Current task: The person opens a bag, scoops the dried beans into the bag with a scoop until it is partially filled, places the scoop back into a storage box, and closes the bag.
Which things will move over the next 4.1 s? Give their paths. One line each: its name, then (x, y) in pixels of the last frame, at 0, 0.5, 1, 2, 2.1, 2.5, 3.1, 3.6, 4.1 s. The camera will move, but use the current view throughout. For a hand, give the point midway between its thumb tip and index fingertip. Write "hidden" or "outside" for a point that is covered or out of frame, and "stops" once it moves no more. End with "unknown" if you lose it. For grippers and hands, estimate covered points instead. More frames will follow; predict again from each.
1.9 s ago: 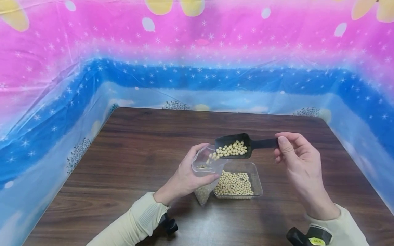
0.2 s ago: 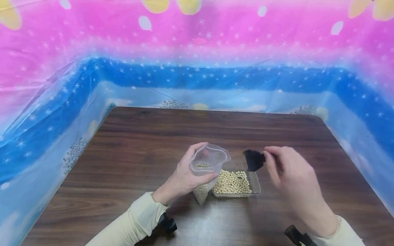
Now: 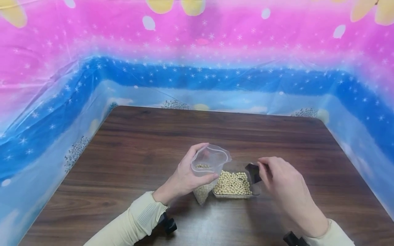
black plastic scoop: (254, 172) (250, 178) (238, 181) (260, 157) (260, 153) (249, 146) (242, 145) (242, 147) (262, 166)
right hand: (254, 160) (257, 163) (253, 171) (276, 152) (279, 148) (274, 141) (270, 138) (270, 140) (265, 150)

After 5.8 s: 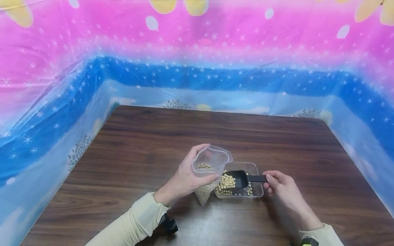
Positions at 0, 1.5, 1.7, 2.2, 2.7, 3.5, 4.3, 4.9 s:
black plastic scoop: (243, 179) (243, 147) (243, 147) (243, 149) (263, 163) (239, 173) (245, 168) (263, 147)
right hand: (258, 172) (271, 143) (271, 144) (271, 145) (273, 148) (255, 163) (261, 162) (282, 148)

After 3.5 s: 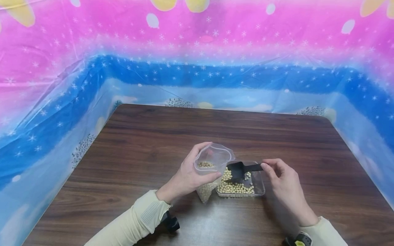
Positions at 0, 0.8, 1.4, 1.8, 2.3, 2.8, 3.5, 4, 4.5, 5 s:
black plastic scoop: (241, 171) (247, 167) (264, 145) (255, 136) (245, 142) (242, 146) (257, 163) (256, 174) (238, 179) (242, 177)
right hand: (256, 161) (263, 160) (284, 146) (280, 138) (273, 140) (271, 142) (260, 153) (257, 158) (252, 167) (257, 167)

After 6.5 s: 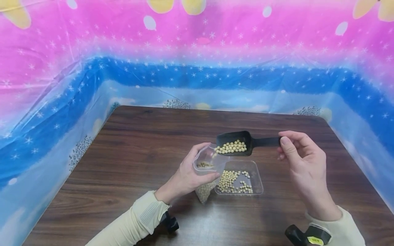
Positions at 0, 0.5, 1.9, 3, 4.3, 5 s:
black plastic scoop: (244, 143) (242, 146) (236, 175) (255, 142) (245, 172) (242, 177)
clear zip bag: (207, 171) (207, 171) (208, 171) (207, 171) (202, 168) (195, 175)
left hand: (211, 158) (210, 158) (211, 158) (211, 158) (202, 153) (193, 148)
right hand: (272, 136) (271, 140) (251, 166) (280, 138) (264, 161) (195, 166)

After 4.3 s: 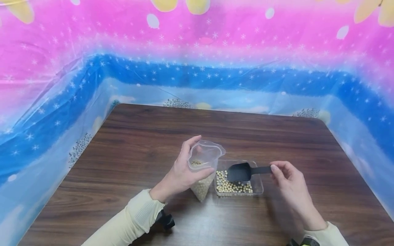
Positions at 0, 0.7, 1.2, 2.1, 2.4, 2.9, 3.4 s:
clear zip bag: (203, 167) (197, 174) (190, 170) (190, 173) (190, 173) (190, 174) (188, 176)
left hand: (203, 152) (195, 147) (176, 146) (174, 158) (175, 158) (183, 160) (183, 159)
right hand: (264, 162) (197, 165) (204, 160) (206, 157) (204, 158) (195, 157) (186, 160)

